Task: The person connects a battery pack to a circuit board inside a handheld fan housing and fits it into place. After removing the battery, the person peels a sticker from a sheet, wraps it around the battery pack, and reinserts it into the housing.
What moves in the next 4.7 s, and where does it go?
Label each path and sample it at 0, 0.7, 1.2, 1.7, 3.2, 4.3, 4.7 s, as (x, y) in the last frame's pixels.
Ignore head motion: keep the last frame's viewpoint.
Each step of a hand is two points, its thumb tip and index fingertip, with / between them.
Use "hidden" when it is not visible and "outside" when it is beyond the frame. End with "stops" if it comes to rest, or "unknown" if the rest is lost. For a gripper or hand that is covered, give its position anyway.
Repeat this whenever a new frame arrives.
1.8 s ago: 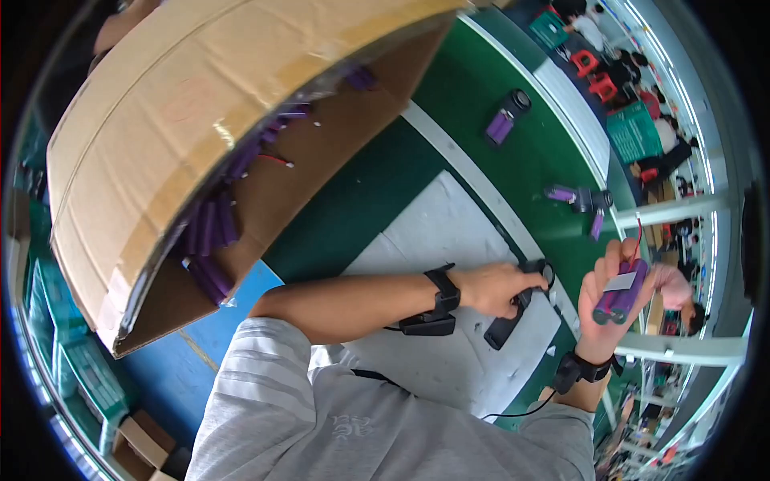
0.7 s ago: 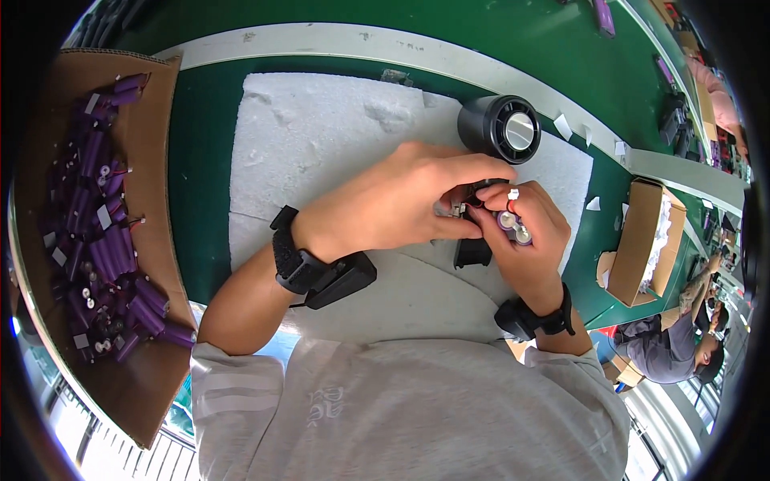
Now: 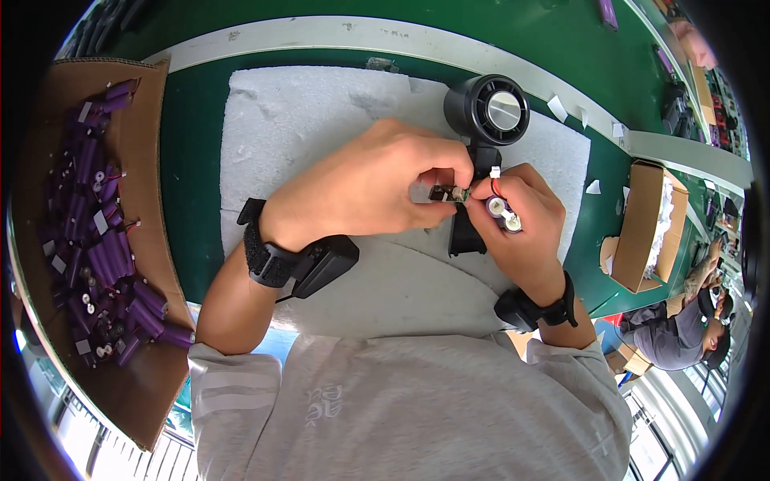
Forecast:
purple battery pack: (503, 214) (501, 211) (505, 211) (509, 215) (521, 232) (515, 226) (515, 224)
small green circuit board: (450, 194) (457, 171) (460, 184) hidden (477, 177) (456, 177) (456, 174)
left hand: (439, 210)/(455, 184) (426, 187)/(454, 188) (454, 194)/(485, 190) (447, 193)/(480, 196) (459, 206)/(482, 194) (445, 193)/(478, 176) (448, 197)/(472, 176)
right hand: (473, 198)/(479, 192) (471, 194)/(481, 189) (470, 194)/(490, 190) (471, 203)/(486, 192) (485, 201)/(486, 206) (477, 204)/(472, 196) (476, 202)/(473, 194)

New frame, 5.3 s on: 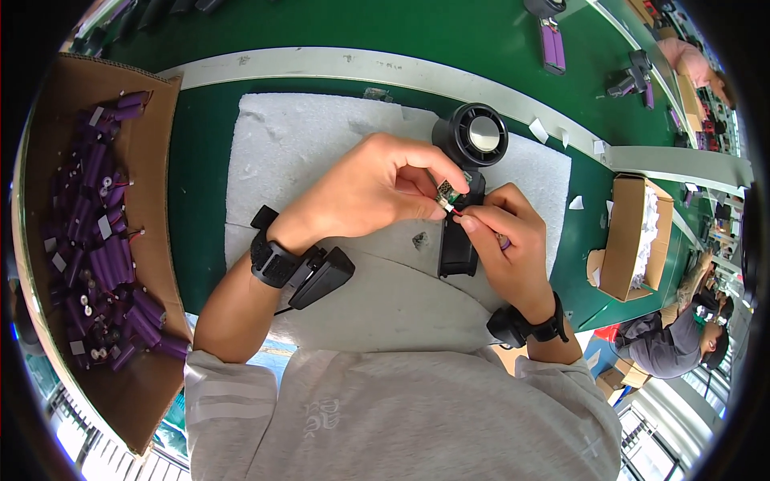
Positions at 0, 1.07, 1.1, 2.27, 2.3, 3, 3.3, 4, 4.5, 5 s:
purple battery pack: hidden (507, 238) (507, 238) (501, 230) (500, 230) (495, 224) (494, 223) (506, 222) (511, 224) (503, 225)
small green circuit board: (448, 194) (461, 193) (462, 194) (474, 199) (474, 199) (472, 199) (471, 200) (467, 193) (473, 195) (466, 198)
left hand: (438, 218)/(462, 191) (442, 213)/(469, 192) (442, 212)/(470, 191) (444, 202)/(469, 189) (443, 202)/(468, 189) (439, 204)/(466, 194) (442, 205)/(464, 194) stops

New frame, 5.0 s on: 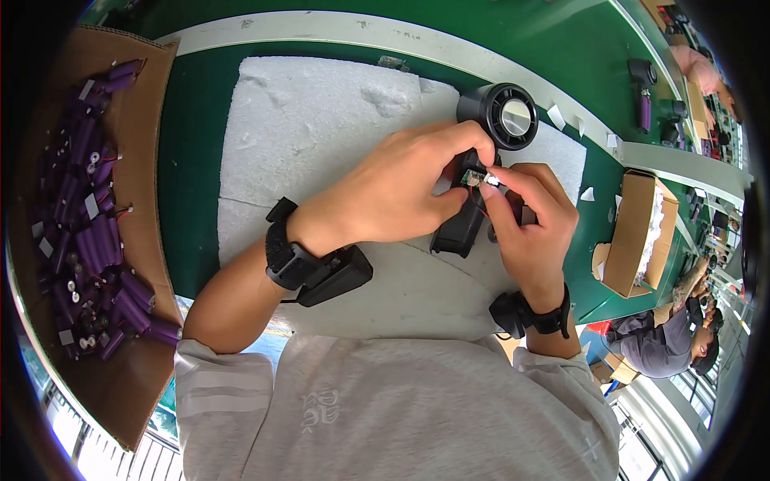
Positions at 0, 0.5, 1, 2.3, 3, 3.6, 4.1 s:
black handheld fan housing: (479, 164) (478, 164) (477, 165) (488, 157) (487, 149) (475, 148) (473, 150)
purple battery pack: (517, 210) (516, 209) (513, 205) (505, 218) (488, 208) (477, 202) (478, 202)
small green circuit board: (480, 179) (478, 176) (476, 171) (469, 180) (459, 174) (449, 168) (446, 168)
left hand: (457, 191)/(484, 161) (457, 192)/(478, 162) (457, 189)/(476, 160) (436, 189)/(482, 180) (434, 184)/(473, 171) (419, 180)/(457, 165) (415, 176)/(456, 164)
right hand: (489, 188)/(492, 169) (487, 186)/(492, 166) (487, 180)/(492, 161) (508, 243)/(515, 204) (499, 232)/(505, 210) (486, 224)/(492, 209) (487, 226)/(493, 214)

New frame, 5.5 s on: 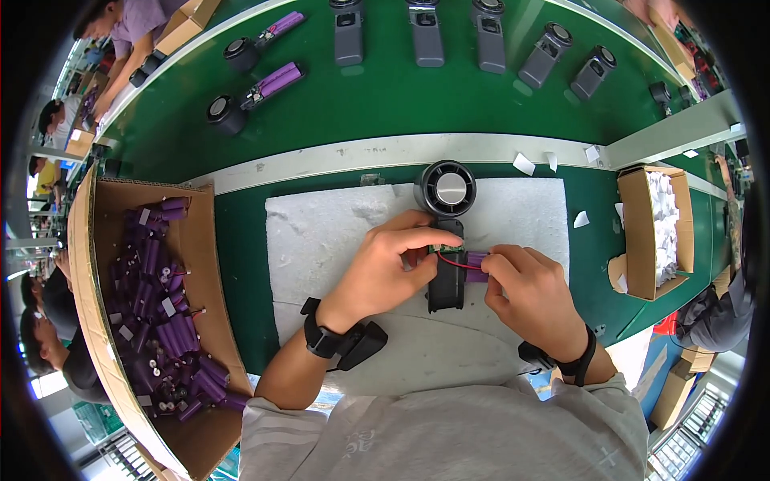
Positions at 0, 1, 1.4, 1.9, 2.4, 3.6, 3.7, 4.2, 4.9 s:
right hand: (499, 283)/(497, 272) (498, 279)/(500, 266) (497, 279)/(495, 262) (500, 278)/(494, 266) (498, 278)/(503, 271) (508, 280)/(511, 273) (510, 278)/(515, 271) (505, 274)/(508, 270) (498, 269)/(496, 223)

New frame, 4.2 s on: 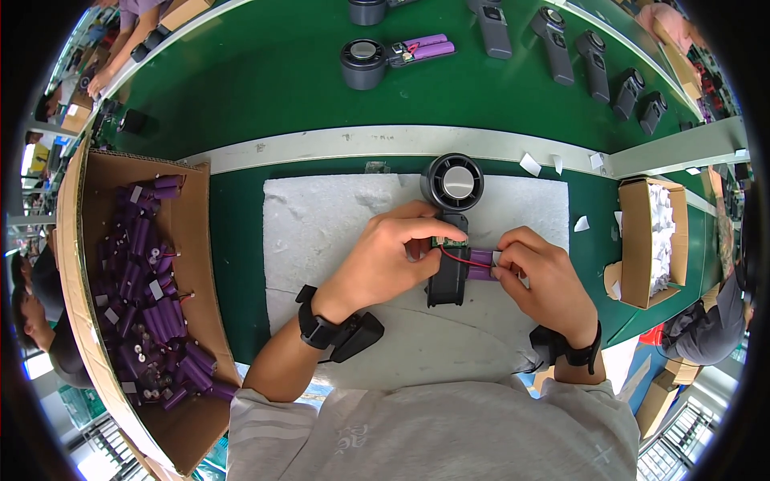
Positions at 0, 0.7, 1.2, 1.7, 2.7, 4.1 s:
black handheld fan housing: (451, 225) (459, 219) (469, 217) (461, 220) (456, 225) (445, 221)
purple battery pack: (486, 265) (493, 260) (492, 289) (481, 300) (459, 286) (449, 272)
small green circuit board: (450, 242) (464, 230) (484, 225) (475, 233) (468, 239) (442, 231)
left hand: (433, 253)/(462, 238) (428, 253)/(456, 234) (424, 255)/(454, 233) (426, 252)/(450, 225) (432, 251)/(458, 229) (432, 260)/(457, 234)
right hand: (505, 272)/(509, 268) (499, 267)/(502, 220) (486, 307)/(475, 233) (493, 346)/(460, 265) (462, 315)/(452, 262) (456, 312)/(485, 304)

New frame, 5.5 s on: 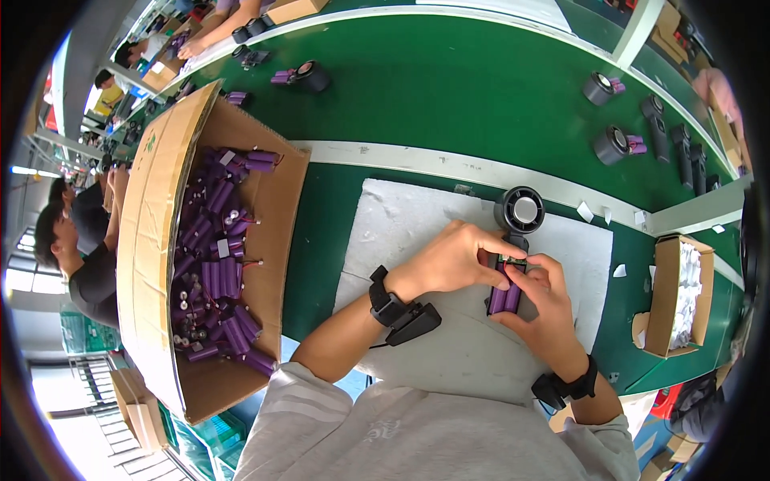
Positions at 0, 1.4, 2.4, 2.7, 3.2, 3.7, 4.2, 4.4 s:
black handheld fan housing: (515, 243) (603, 90) stops
purple battery pack: (505, 292) (611, 114) stops
small green circuit board: (511, 261) (605, 94) stops
purple battery pack: hidden (274, 162) (337, 193) (531, 204) (522, 218) stops
left hand: (501, 285)/(521, 255) (284, 166)/(266, 149) (317, 143)/(365, 157) (542, 185)/(549, 196) (534, 213)/(537, 197) (535, 214)/(538, 198) stops
right hand: (501, 321)/(510, 270) (490, 260)/(488, 257) (489, 256)/(494, 257) (527, 214)/(531, 223) (521, 236)/(515, 238) (522, 239)/(514, 240) (519, 245)/(510, 248) (519, 245)/(511, 245)

